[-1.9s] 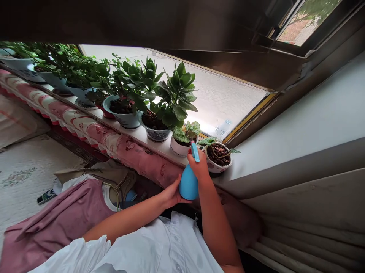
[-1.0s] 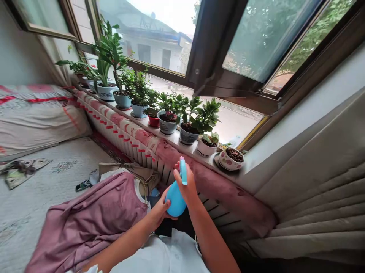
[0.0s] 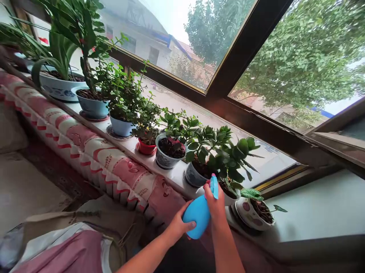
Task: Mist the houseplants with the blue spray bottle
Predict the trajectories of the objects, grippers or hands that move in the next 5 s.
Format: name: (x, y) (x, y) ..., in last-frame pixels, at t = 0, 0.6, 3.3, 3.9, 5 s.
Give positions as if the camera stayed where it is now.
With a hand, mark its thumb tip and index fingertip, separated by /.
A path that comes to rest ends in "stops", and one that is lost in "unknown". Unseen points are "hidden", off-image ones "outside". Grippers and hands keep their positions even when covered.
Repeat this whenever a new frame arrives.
blue spray bottle: (200, 213) (202, 205) (240, 216) (236, 219) (210, 227)
left hand: (195, 222)/(192, 200) (200, 216)/(193, 193) (282, 201)/(267, 186) (257, 188)/(253, 187) unknown
right hand: (204, 182)/(204, 182) (207, 176)/(206, 176) (230, 209)/(225, 206) (232, 213)/(224, 211) (218, 226)/(213, 228)

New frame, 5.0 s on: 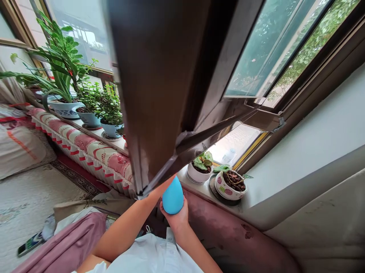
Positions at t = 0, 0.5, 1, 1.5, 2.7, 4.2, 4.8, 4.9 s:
blue spray bottle: (173, 193) (167, 181) (166, 167) (145, 230) (134, 218) (137, 162) (134, 164) (134, 162)
right hand: (183, 193)/(174, 192) (175, 180)/(169, 179) (180, 169)/(170, 168) (163, 214)/(167, 196) (138, 208)/(147, 191) (135, 143)/(141, 139) (134, 143)/(136, 142) (130, 139)/(137, 137)

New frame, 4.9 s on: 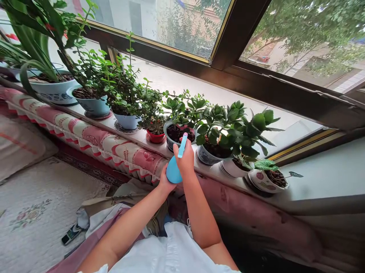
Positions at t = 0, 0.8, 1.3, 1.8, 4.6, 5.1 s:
blue spray bottle: (176, 166) (178, 159) (172, 173) (162, 162) (148, 161) (148, 165)
left hand: (169, 163)/(176, 161) (168, 154)/(177, 154) (168, 170)/(175, 167) (156, 160)/(164, 158) (141, 161)/(149, 160) (142, 168)/(149, 165)
right hand: (175, 144)/(179, 139) (186, 135)/(188, 136) (173, 149)/(176, 148) (159, 136)/(164, 137) (148, 140)/(148, 138) (143, 146)/(144, 145)

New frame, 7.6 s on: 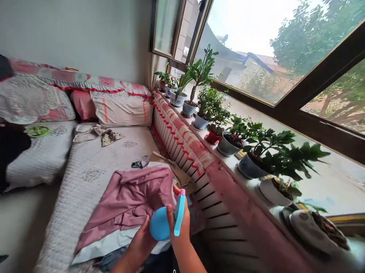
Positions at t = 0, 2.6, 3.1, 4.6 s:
blue spray bottle: (165, 221) (125, 103) (125, 115) (189, 121)
right hand: (167, 205)/(174, 188) (128, 102)/(135, 103) (127, 105)/(135, 106) (192, 109)/(197, 109)

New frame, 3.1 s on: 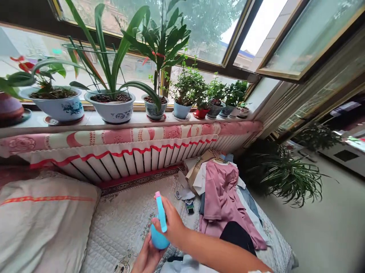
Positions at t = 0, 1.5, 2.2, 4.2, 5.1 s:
blue spray bottle: (160, 231) (202, 118) (196, 118) (211, 122) (213, 117)
left hand: (157, 229)/(157, 221) (194, 122)/(198, 124) (190, 122)/(194, 124) (210, 118)/(201, 120) (210, 110)/(206, 108)
right hand: (154, 218)/(157, 194) (201, 105)/(199, 101) (194, 106)/(192, 105) (211, 109)/(210, 109) (213, 116)/(209, 107)

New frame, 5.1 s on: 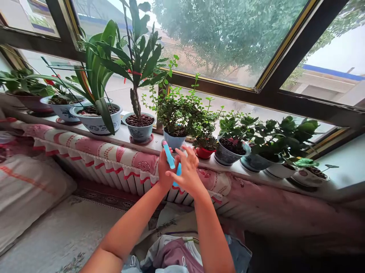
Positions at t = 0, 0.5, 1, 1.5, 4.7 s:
blue spray bottle: (176, 170) (162, 165) (149, 156) (136, 142) (143, 148)
left hand: (177, 155)/(175, 148) (163, 146)/(164, 143) (145, 134)/(145, 136) (126, 118)/(128, 116) (144, 122)/(146, 122)
right hand: (168, 169)/(176, 150) (174, 168)/(163, 166) (166, 162)/(154, 159) (153, 144)/(142, 142) (152, 156)/(150, 149)

